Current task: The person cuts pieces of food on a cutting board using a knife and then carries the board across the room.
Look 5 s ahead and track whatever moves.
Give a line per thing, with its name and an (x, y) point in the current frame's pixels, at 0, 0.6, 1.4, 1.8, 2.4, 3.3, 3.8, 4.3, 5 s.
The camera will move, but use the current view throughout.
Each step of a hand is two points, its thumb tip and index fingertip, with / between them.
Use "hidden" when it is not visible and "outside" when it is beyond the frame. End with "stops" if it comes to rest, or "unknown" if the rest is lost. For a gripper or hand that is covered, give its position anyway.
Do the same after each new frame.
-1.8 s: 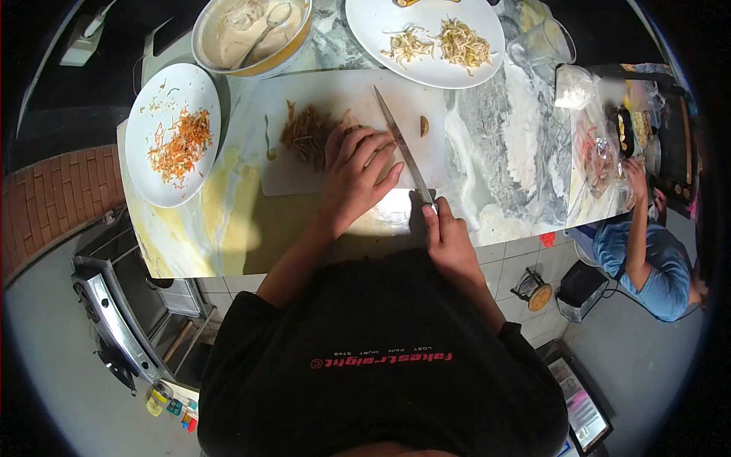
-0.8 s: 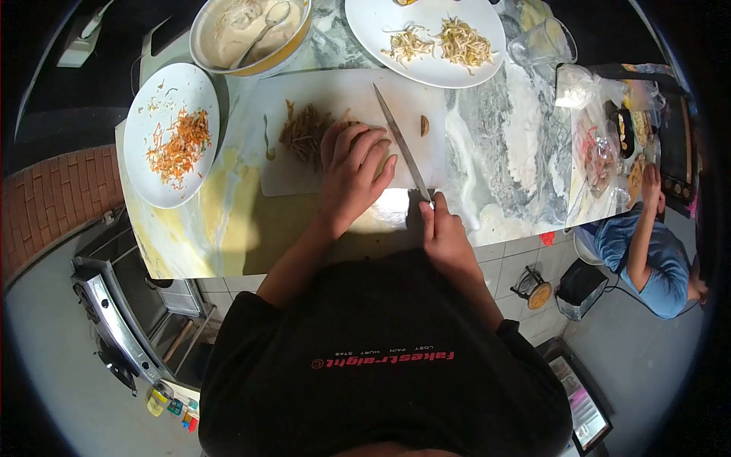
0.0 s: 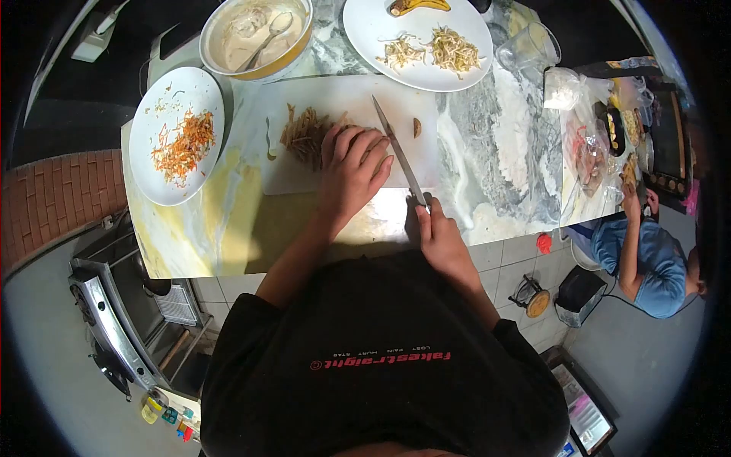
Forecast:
left hand: (386, 160)/(387, 142) (389, 161)/(386, 143) (389, 160)/(388, 141) (388, 160)/(388, 140) (387, 159)/(387, 140) (386, 157)/(383, 141) (383, 156)/(384, 139) (386, 158)/(381, 141) (380, 153)/(376, 131)

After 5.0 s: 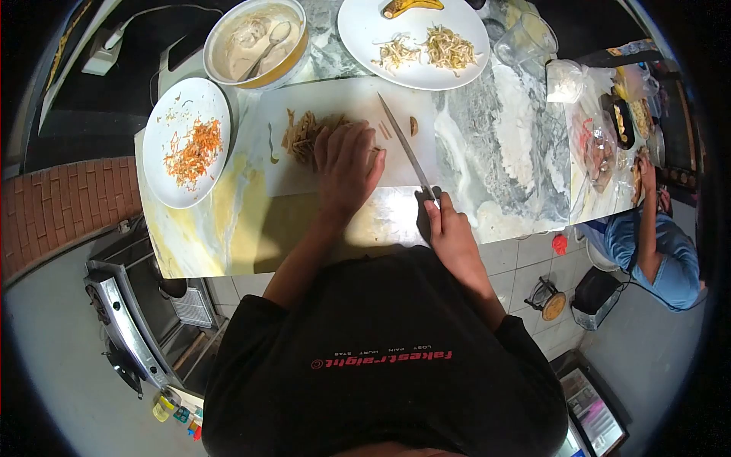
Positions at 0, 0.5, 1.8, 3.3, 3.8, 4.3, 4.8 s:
small brown food slice: (413, 126) (413, 126) hidden (400, 142) stops
left hand: (379, 153)/(373, 131) (382, 153)/(376, 130) (400, 156)/(397, 138) (401, 156)/(399, 137) (385, 147)/(389, 135) (377, 148)/(387, 132) (380, 155)/(394, 137)
right hand: (429, 204)/(435, 199) (435, 212)/(439, 210) (433, 211)/(436, 206) (427, 209)/(432, 211) (425, 208)/(430, 216) (423, 209)/(430, 212) (418, 207)/(426, 205)

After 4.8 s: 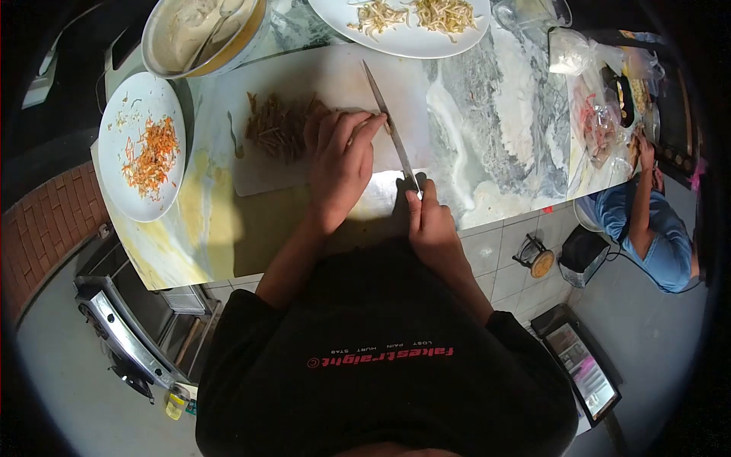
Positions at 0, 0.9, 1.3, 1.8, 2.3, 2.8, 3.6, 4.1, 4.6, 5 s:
left hand: (363, 138)/(380, 118) (378, 163)/(380, 136) (381, 164)/(379, 138) (380, 163)/(374, 133) (384, 165)/(383, 131) (381, 163)/(385, 133) (386, 165)/(379, 134) stops
right hand: (410, 194)/(418, 189) (427, 202)/(431, 196) (427, 205)/(428, 179) (428, 204)/(420, 170) (434, 204)/(426, 171) (439, 201)/(433, 169) (432, 196)/(422, 166) (431, 196)/(422, 166) (428, 198)/(419, 166) (414, 199)/(407, 165)

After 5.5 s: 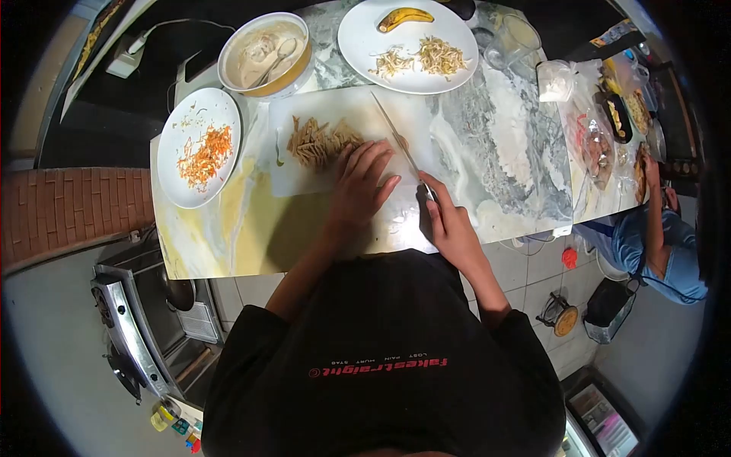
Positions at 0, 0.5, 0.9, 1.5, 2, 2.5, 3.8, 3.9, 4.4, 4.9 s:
long kitchen knife with black handle: (410, 160) (406, 169) (404, 167) (402, 167) (422, 171) (429, 176) (419, 170) (416, 168) (406, 166) (414, 167)
left hand: (394, 178)/(391, 153) (393, 178)/(391, 155) (393, 178)/(391, 155) (392, 178)/(388, 156) (406, 157)/(401, 134) (389, 148)/(389, 127) (395, 162)/(395, 143) (394, 161)/(395, 143) (392, 159)/(391, 143) (390, 156)/(392, 141)
right hand: (430, 201)/(424, 173) (426, 205)/(419, 179) (424, 204)/(417, 181) (423, 205)/(415, 180) (440, 219)/(437, 193) (445, 220)/(442, 196) (435, 219)/(434, 188) (432, 218)/(430, 186) (424, 216)/(422, 187) (431, 209)/(435, 208)

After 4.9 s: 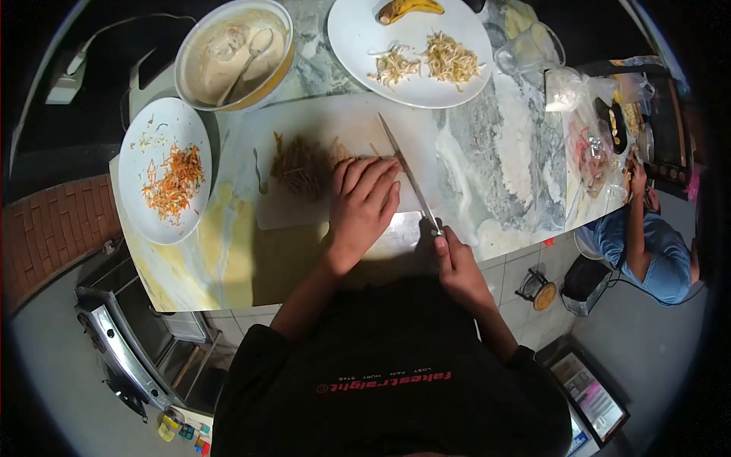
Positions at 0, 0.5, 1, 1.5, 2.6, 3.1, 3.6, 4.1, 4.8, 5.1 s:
left hand: (393, 184)/(397, 167) (391, 185)/(395, 165) (391, 186)/(394, 167) (395, 186)/(397, 170) (392, 185)/(395, 168) (393, 185)/(395, 170) (396, 187)/(397, 172) (407, 192)/(408, 179) (389, 190)/(387, 180) (393, 198)/(397, 178)
right hand: (436, 239)/(437, 232) (426, 243)/(436, 234) (424, 228)/(438, 224) (437, 234)/(440, 233) (432, 233)/(440, 233) (428, 228)/(439, 230) (437, 232)/(444, 225) (443, 236)/(438, 247) (437, 239)/(432, 253) (434, 240)/(427, 241)

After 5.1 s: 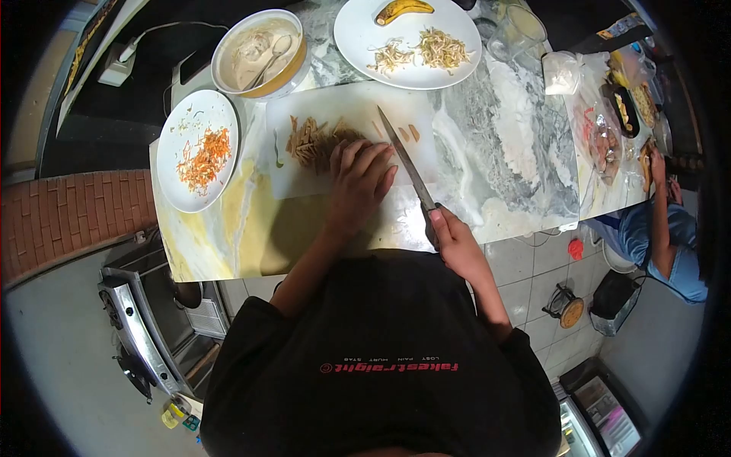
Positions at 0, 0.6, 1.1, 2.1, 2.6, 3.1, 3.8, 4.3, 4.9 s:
long kitchen knife with black handle: (415, 177) (420, 178) (424, 181) (420, 173) (418, 173) (417, 172) (414, 166) (414, 159) (431, 173)
right hand: (433, 211)/(431, 219) (436, 213)/(432, 227) (441, 216)/(435, 232) (435, 209)/(430, 218) (433, 208)/(431, 211) (431, 207)/(431, 207) (424, 204)/(432, 203) (429, 196)/(439, 195) (451, 210)/(450, 220)

